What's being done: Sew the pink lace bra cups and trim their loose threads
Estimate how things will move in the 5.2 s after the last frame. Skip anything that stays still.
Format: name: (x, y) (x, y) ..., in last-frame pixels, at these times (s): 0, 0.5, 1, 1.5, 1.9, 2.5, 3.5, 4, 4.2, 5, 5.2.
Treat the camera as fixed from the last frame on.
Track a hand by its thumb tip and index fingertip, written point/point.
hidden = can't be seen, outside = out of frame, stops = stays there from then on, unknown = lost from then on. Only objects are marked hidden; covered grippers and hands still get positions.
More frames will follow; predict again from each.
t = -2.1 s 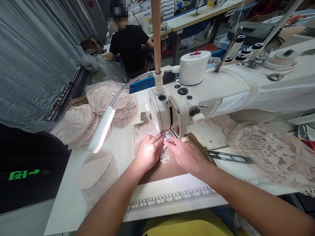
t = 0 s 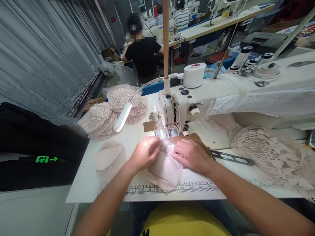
pink lace bra cup: (165, 167) (167, 164) (165, 159) (159, 152) (158, 156) (157, 155) (156, 153) (157, 152) (157, 152) (153, 140) (153, 137)
left hand: (158, 147)/(162, 145) (169, 147)/(172, 141) (166, 147)/(172, 137) (168, 154)/(168, 156) (164, 153)/(166, 155) (167, 160)/(176, 156) (166, 160)/(175, 153) (165, 159)/(172, 147) (165, 158)/(173, 146) (160, 146)/(170, 136) (160, 141)/(169, 133)
right hand: (173, 153)/(180, 158) (176, 146)/(175, 146) (177, 144)/(174, 144) unknown

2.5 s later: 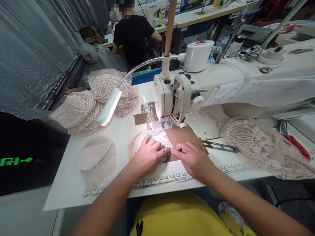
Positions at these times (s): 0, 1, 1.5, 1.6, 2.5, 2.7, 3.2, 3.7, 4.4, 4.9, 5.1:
pink lace bra cup: (150, 148) (150, 146) (150, 146) (150, 145) (146, 133) (146, 130) (144, 129) (144, 127) (142, 127) (149, 144) (151, 144)
left hand: (161, 153)/(170, 149) (160, 153)/(169, 145) (158, 152)/(166, 140) (158, 151)/(166, 139) (153, 139)/(163, 129) (153, 134)/(162, 125) (157, 137)/(165, 131) (154, 133)/(163, 126) (155, 132)/(160, 125) (161, 138)/(163, 134) (164, 140)/(165, 135)
right hand: (182, 155)/(171, 152) (179, 149)/(171, 148) (178, 148)/(172, 148) (178, 147)/(172, 147) (174, 140)/(169, 141) (172, 136)/(166, 136) (174, 135)/(165, 133) (173, 133)/(164, 132) (172, 133)/(164, 131) (175, 131)/(168, 130) (174, 131)/(168, 130)

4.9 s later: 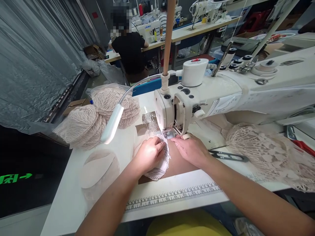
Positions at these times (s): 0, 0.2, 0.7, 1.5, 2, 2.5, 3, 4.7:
pink lace bra cup: (153, 156) (154, 156) (156, 157) (153, 153) (155, 154) (154, 153) (153, 147) (150, 142)
left hand: (165, 149)/(166, 145) (167, 152)/(169, 146) (167, 151)/(169, 143) (145, 140)/(145, 143) (155, 148)/(155, 141) (155, 147)/(154, 139) (153, 142)/(150, 133) unknown
right hand: (178, 141)/(171, 140) (178, 142)/(171, 140) (176, 145)/(169, 145) (171, 163)/(170, 165) (176, 149)/(172, 152) (178, 148)/(174, 152) (175, 146)/(169, 145) (178, 145)/(169, 143)

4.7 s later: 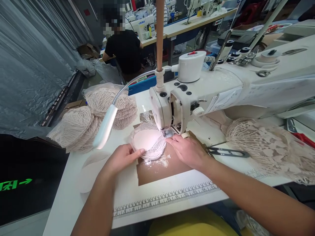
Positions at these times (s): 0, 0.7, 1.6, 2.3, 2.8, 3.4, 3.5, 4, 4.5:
pink lace bra cup: (148, 142) (148, 138) (146, 137) (146, 138) (146, 139) (146, 139) (146, 139) (146, 138) (144, 136)
right hand: (177, 143)/(168, 142) (176, 149)/(167, 149) (176, 144)/(167, 141) (173, 144)/(167, 142) (173, 146)/(171, 151) (175, 148)/(169, 149) (174, 147)/(169, 148) (175, 147)/(169, 147) (174, 145)/(165, 142)

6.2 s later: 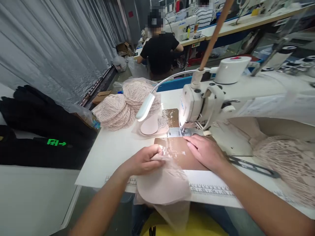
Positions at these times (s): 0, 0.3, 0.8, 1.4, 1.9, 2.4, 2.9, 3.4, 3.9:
pink lace bra cup: (162, 186) (179, 166) (182, 163) (181, 162) (178, 158) (171, 151) stops
left hand: (163, 159)/(158, 159) (176, 147)/(178, 143) (177, 138)/(181, 136) (182, 147)/(184, 140) (182, 145)/(184, 134) (180, 143)/(185, 140) (183, 142)/(181, 144) (181, 140)/(181, 143) (180, 140)/(182, 138)
right hand: (191, 142)/(184, 138) (188, 152)/(190, 158) (187, 146)/(185, 145) (188, 145)/(184, 140) (187, 142)/(186, 139) (195, 140)/(187, 140) (191, 142)/(192, 151) (189, 140)/(188, 145) (188, 142)/(188, 147)

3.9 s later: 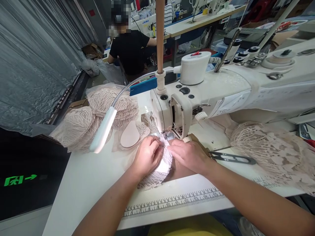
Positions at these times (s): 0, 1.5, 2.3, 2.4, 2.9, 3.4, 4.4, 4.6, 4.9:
pink lace bra cup: (154, 162) (163, 183) (166, 183) (166, 182) (166, 181) (167, 183) (169, 181) (167, 179) (166, 182)
left hand: (162, 148)/(164, 145) (158, 151)/(161, 152) (158, 152)/(157, 157) (157, 151)/(156, 157) (154, 149)/(156, 155) (161, 155)/(161, 159) (156, 153)/(153, 154) (154, 156)/(152, 158) (172, 168)/(173, 159)
right hand: (171, 148)/(172, 153) (166, 156)/(167, 156) (167, 158)/(169, 161) (168, 158)/(170, 161) (168, 153)/(172, 161) (166, 158)/(170, 162) (169, 157)/(172, 159) (169, 154)/(175, 156) (168, 162)/(163, 164)

